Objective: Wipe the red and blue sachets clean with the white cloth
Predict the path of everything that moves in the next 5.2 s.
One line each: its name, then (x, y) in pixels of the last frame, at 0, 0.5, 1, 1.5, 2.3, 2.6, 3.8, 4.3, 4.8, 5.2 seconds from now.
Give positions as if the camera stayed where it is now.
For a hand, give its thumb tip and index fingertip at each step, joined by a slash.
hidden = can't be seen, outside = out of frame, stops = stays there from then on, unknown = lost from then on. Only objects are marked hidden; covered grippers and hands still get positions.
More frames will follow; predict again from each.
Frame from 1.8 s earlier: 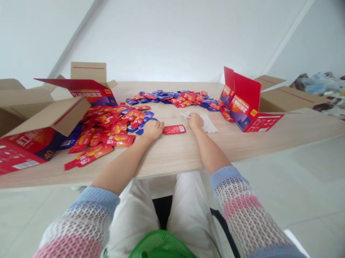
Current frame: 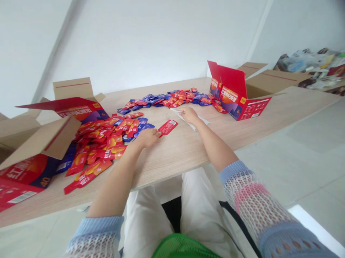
white cloth: (193, 119) (185, 120) (196, 118) (175, 121) (190, 117) (173, 122) (195, 120) (177, 122) (185, 119) (190, 117)
red sachet: (167, 128) (165, 130) (168, 127) (163, 134) (168, 128) (161, 136) (167, 127) (165, 130) (166, 129) (167, 127)
left hand: (160, 133)/(158, 141) (164, 141)/(159, 148) (167, 145)/(158, 153) (166, 150)/(159, 153) stops
right hand: (179, 115)/(176, 112) (170, 126)/(166, 124) (180, 114)/(179, 115) (163, 133)/(162, 129) (175, 113)/(175, 112) (163, 134)/(163, 128) (180, 118)/(179, 114) (168, 121)/(165, 115) unknown

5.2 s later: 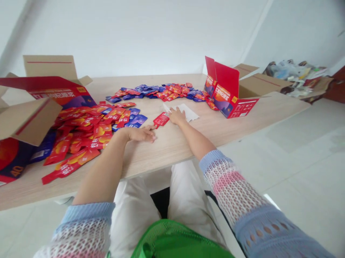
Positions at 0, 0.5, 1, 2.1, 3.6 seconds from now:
white cloth: (183, 113) (181, 103) (169, 116) (186, 110) (184, 112)
red sachet: (161, 120) (162, 121) (155, 125) (161, 121) (162, 122)
right hand: (169, 112)/(170, 109) (175, 103)/(176, 93) (158, 124)/(151, 122) (176, 109)/(172, 104) (174, 111)/(174, 113)

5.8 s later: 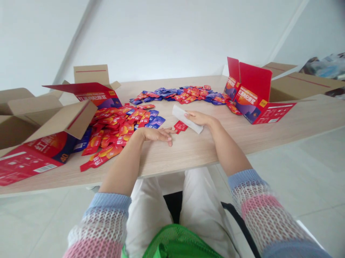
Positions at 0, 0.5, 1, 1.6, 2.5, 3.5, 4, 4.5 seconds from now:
white cloth: (188, 119) (200, 115) (195, 110) (186, 109) (192, 115) (193, 113) (175, 120) (189, 113)
red sachet: (181, 127) (180, 125) (181, 125) (174, 122) (172, 124) (173, 125) (164, 130) (171, 124)
left hand: (172, 141)/(171, 147) (172, 132)/(171, 137) (184, 132)/(175, 120) (167, 124)/(170, 126) (165, 125)/(168, 126) (168, 128)/(165, 126) (167, 127)/(169, 121) (165, 127)/(163, 122)
right hand: (183, 116)/(179, 115) (188, 117)/(187, 113) (192, 105)/(192, 108) (186, 104)/(186, 105) (185, 114)/(183, 108) (185, 115)/(183, 111) (170, 126)/(163, 122) (182, 120)/(179, 116)

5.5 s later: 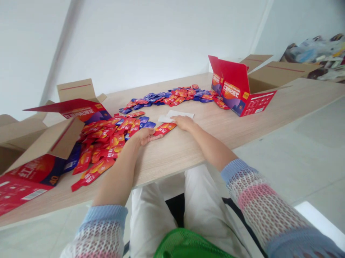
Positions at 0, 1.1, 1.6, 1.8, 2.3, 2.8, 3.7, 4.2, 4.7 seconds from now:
white cloth: (177, 117) (167, 127) (190, 113) (171, 115) (166, 124) (168, 130) (177, 119) (169, 123) (167, 126)
red sachet: (164, 129) (155, 136) (163, 132) (166, 130) (160, 137) (156, 136) (165, 132) (162, 136) (155, 139)
right hand: (174, 122)/(171, 118) (171, 129)/(164, 129) (184, 112)/(182, 110) (173, 117)/(169, 113) (162, 136)/(157, 135) (170, 133)/(167, 134) (169, 118)/(169, 118) (161, 131)/(160, 133) (162, 139)/(164, 138)

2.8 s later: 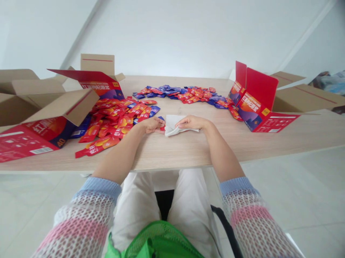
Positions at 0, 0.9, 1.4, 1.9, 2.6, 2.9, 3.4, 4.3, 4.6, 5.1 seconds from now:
white cloth: (177, 125) (188, 116) (180, 119) (177, 121) (193, 121) (207, 120) (191, 120) (186, 122) (187, 120) (200, 120)
red sachet: (163, 128) (172, 126) (169, 130) (162, 130) (168, 126) (172, 125) (170, 126) (167, 128) (167, 128) (173, 127)
right hand: (179, 129)/(174, 128) (181, 114)/(180, 113) (170, 124)/(168, 125) (169, 132)/(170, 131) (184, 131)/(186, 131) (191, 123)/(194, 124) (177, 117)/(176, 116) (179, 129)/(174, 127) (179, 127)/(175, 126) (188, 123)/(186, 121)

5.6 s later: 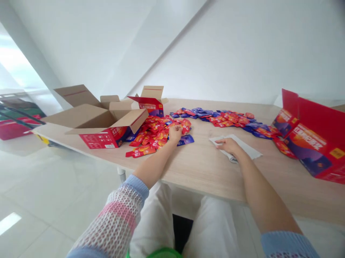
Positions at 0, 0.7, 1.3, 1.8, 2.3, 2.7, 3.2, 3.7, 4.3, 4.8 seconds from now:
red sachet: (189, 136) (171, 123) hidden hidden hidden hidden hidden hidden hidden hidden
red sachet: hidden hidden hidden hidden (287, 148) (277, 143) (266, 146) (248, 131) (209, 139) (199, 135)
right hand: (217, 147)/(216, 143) (217, 146)/(216, 142) (215, 145)/(216, 141) (225, 134)/(225, 132) (271, 142)/(286, 141) (257, 139)/(262, 143) (255, 143)/(270, 143) (251, 130)/(253, 127) (217, 137)/(215, 136) (223, 142)/(228, 139)

